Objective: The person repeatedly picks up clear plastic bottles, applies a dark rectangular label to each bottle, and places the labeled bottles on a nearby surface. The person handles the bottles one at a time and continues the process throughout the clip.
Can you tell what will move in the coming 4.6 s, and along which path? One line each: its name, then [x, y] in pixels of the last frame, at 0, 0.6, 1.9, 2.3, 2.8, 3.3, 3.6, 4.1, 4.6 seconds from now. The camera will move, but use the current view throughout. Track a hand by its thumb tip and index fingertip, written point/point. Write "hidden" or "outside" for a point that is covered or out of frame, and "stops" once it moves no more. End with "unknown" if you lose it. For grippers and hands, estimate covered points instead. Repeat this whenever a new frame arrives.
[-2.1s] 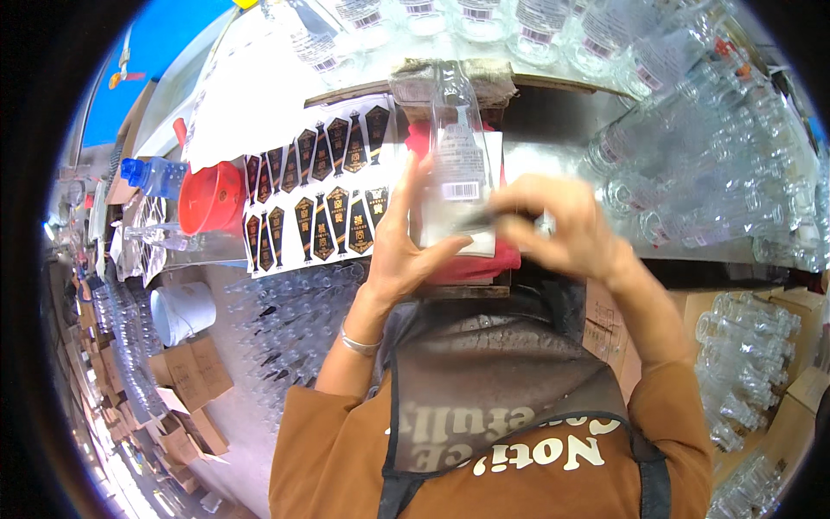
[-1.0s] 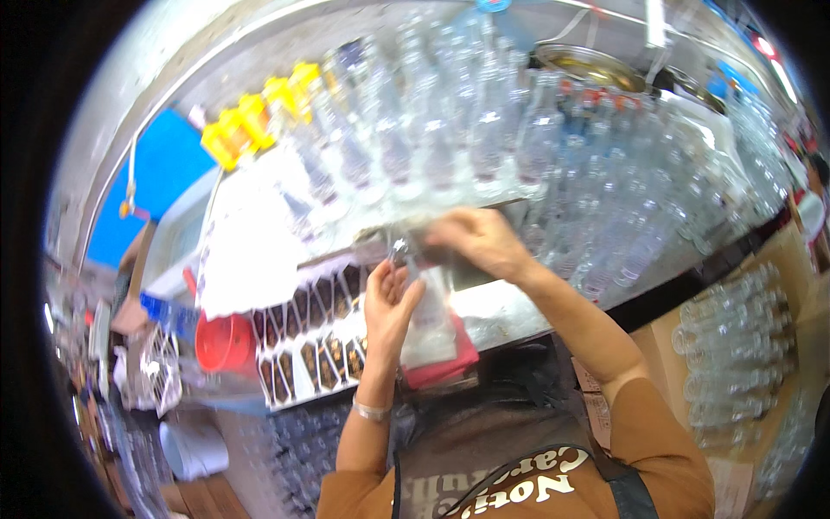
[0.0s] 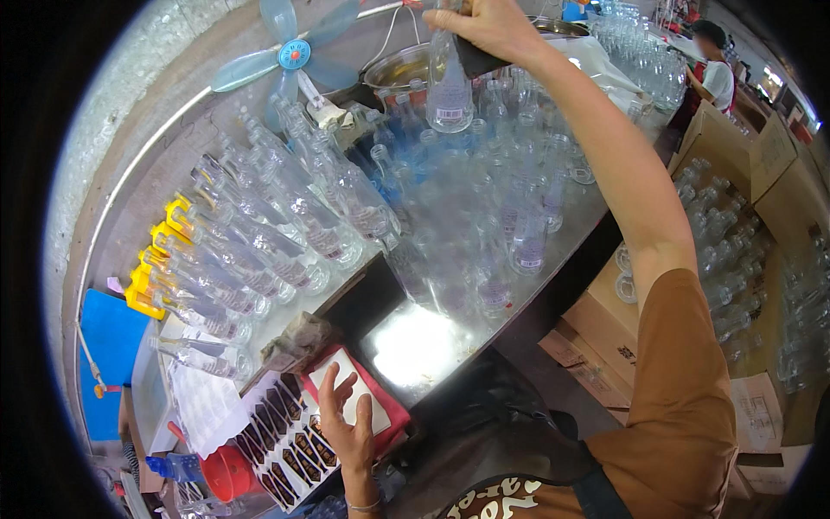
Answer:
clear bottle with barcode label: [449, 88] [444, 143] hidden hidden hidden hidden hidden hidden hidden
clear bottle: hidden hidden [403, 95] [333, 376] stops
black scraper card: [477, 58] [470, 122] [451, 38] [386, 363] [388, 390] [440, 395] [445, 387] [419, 388] hidden
black and gold tie-shaped label: hidden hidden hidden hidden hidden [297, 461] [298, 452] [326, 386] [337, 387]
left hand: [366, 395]/[331, 366] [367, 395]/[342, 369] [369, 395]/[336, 362] [322, 389]/[318, 359] [338, 393]/[309, 377] [331, 480]/[319, 472] [285, 456]/[295, 452] [350, 408]/[342, 404] [344, 393]/[315, 366]
right hand: [429, 19]/[449, 18] [429, 114]/[437, 95] outside [317, 337]/[315, 321] [369, 397]/[342, 365] [398, 374]/[386, 364] [402, 364]/[393, 356] [372, 365]/[367, 357] [356, 393]/[339, 353]

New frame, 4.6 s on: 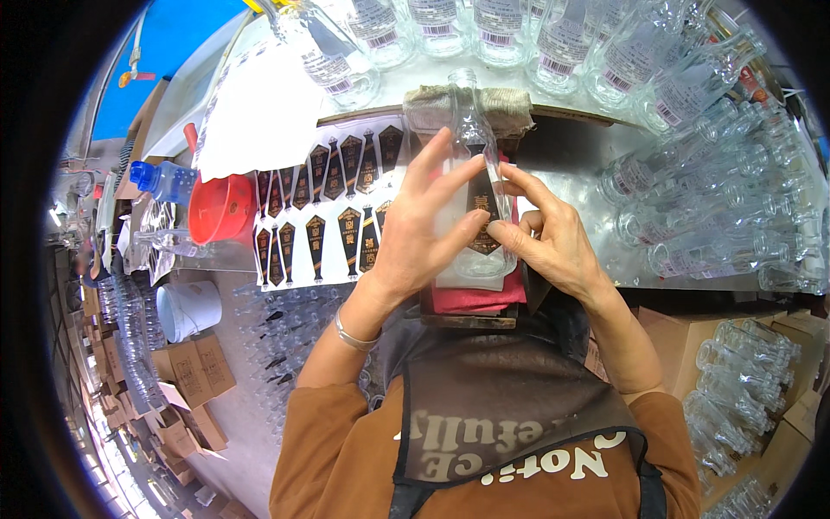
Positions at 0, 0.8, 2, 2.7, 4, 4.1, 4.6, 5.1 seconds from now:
black scraper card: hidden hidden [524, 187] [530, 149] [539, 196] [533, 201] [531, 201] [509, 130]
left hand: [479, 218]/[479, 161] [464, 224]/[438, 166] [472, 225]/[445, 170] [479, 225]/[448, 170] [475, 124]/[455, 141] [464, 118]/[464, 139] [451, 127]/[472, 140] [470, 236]/[423, 162]
right hand: [494, 229]/[504, 167] [502, 222]/[500, 185] [535, 168]/[529, 150] [515, 146]/[501, 128] [528, 136]/[508, 150] [495, 126]/[490, 160] [478, 136]/[481, 158] [523, 124]/[513, 93]

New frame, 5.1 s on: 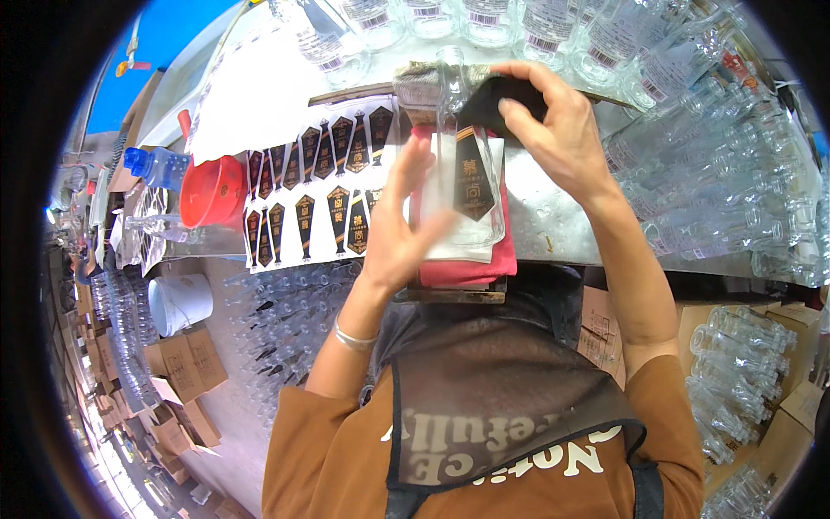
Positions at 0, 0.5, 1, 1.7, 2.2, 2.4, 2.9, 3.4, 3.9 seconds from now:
clear bottle: [467, 162] [455, 161] [475, 168] [443, 158] [412, 148] stops
black scraper card: [497, 104] [453, 224] [543, 143] [550, 218] [551, 261] [543, 259] [537, 263] [397, 209] hidden
black and gold tie-shaped label: [471, 175] [472, 145] [471, 172] [463, 170] [474, 171] stops
left hand: [458, 206]/[413, 137] [470, 240]/[406, 164] [471, 244]/[414, 160] [487, 257]/[442, 173] [299, 122]/[293, 118] [286, 115]/[293, 114] [308, 114]/[297, 117] [293, 105]/[292, 109] [294, 101]/[293, 107]
right hand: [510, 98]/[501, 69] [473, 209]/[454, 192] [526, 139]/[518, 120] [513, 233]/[514, 205] [542, 195]/[546, 179] [534, 191]/[538, 176] [532, 201]/[539, 186] [348, 154]/[329, 110] [340, 146]/[315, 99]

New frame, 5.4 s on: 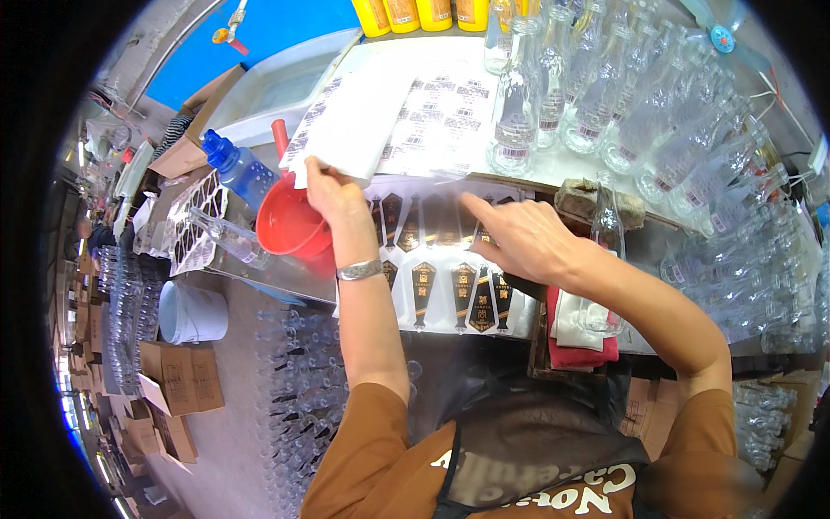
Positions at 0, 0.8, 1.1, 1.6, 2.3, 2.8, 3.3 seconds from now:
black scraper card: [523, 285] [608, 354] [605, 357] [721, 338] [799, 312] [768, 321] [738, 328]
white cover sheet: [361, 119] [307, 109] [252, 99] [631, 163] hidden hidden hidden
left hand: [312, 154]/[316, 154] [292, 101]/[302, 103] [238, 93]/[249, 88] [569, 277]/[569, 210] [287, 157]/[287, 167] [425, 58]/[419, 72] [456, 202]/[444, 158]
right hand: [480, 245]/[470, 198] [569, 311]/[561, 273] [570, 310]/[558, 269] [713, 155]/[692, 135] [806, 259]/[806, 227] [785, 262]/[773, 238] [756, 266]/[741, 245]

